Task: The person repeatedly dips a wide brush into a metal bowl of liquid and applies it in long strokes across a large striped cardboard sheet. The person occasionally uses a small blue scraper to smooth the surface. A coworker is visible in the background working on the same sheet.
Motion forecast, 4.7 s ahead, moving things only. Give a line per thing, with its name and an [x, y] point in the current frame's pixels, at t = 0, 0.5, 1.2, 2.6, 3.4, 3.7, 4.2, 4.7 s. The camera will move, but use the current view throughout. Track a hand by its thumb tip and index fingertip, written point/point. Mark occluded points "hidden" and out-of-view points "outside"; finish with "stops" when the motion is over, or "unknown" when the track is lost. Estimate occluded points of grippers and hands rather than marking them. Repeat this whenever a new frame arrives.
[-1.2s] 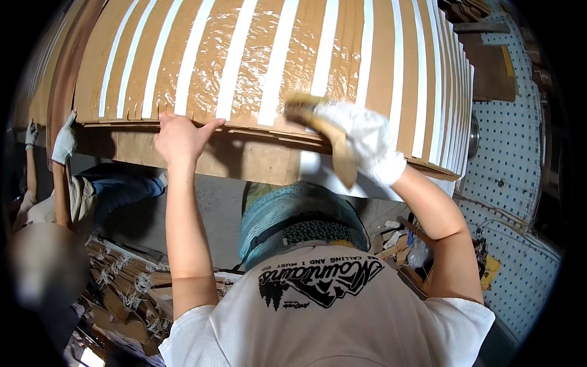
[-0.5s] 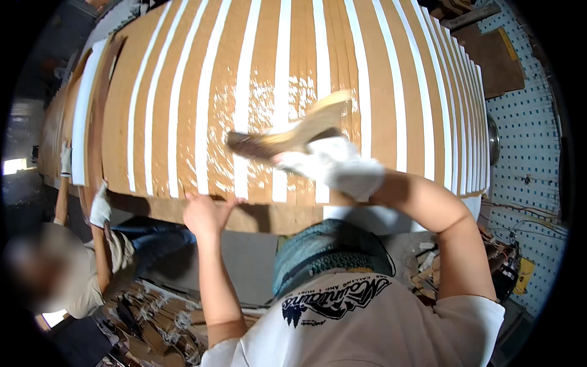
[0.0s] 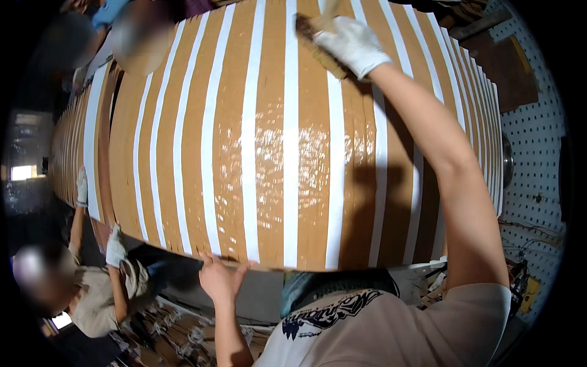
wide wooden-handled brush: [318, 39] outside outside [201, 58] [406, 59] [204, 217] [326, 162] [401, 200]
left hand: [253, 266]/[208, 257] [248, 268]/[217, 257] [253, 274]/[209, 261] [262, 265]/[214, 255] [259, 257]/[213, 252] [258, 256]/[213, 250] [259, 254]/[211, 248] [253, 248]/[206, 243]
right hand: [308, 46]/[330, 44] outside outside [202, 71]/[217, 52] [398, 49]/[404, 46] [203, 230]/[211, 205] [331, 178]/[329, 159] [404, 203]/[407, 189]

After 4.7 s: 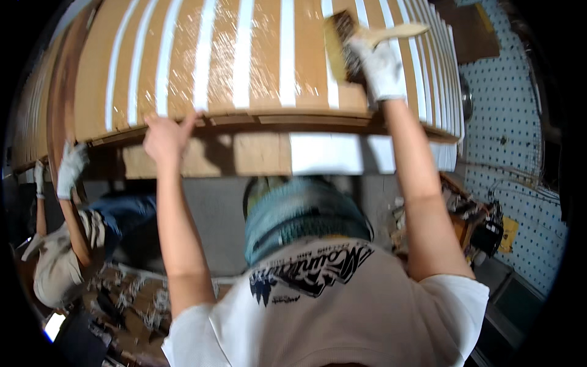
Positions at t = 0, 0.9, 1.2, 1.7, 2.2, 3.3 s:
wide wooden-handled brush: [350, 44] [477, 148] [488, 159] [482, 149] [468, 107] [464, 120]
left hand: [199, 112]/[151, 118] [431, 190]/[424, 198] [471, 189]/[454, 209] [454, 103]/[444, 107] [423, 95]/[419, 92] [418, 105]/[419, 94]
right hand: [352, 39]/[355, 39] [489, 148]/[484, 140] [497, 164]/[494, 155] [491, 154]/[486, 147] [470, 106]/[470, 107] [468, 121]/[469, 121]

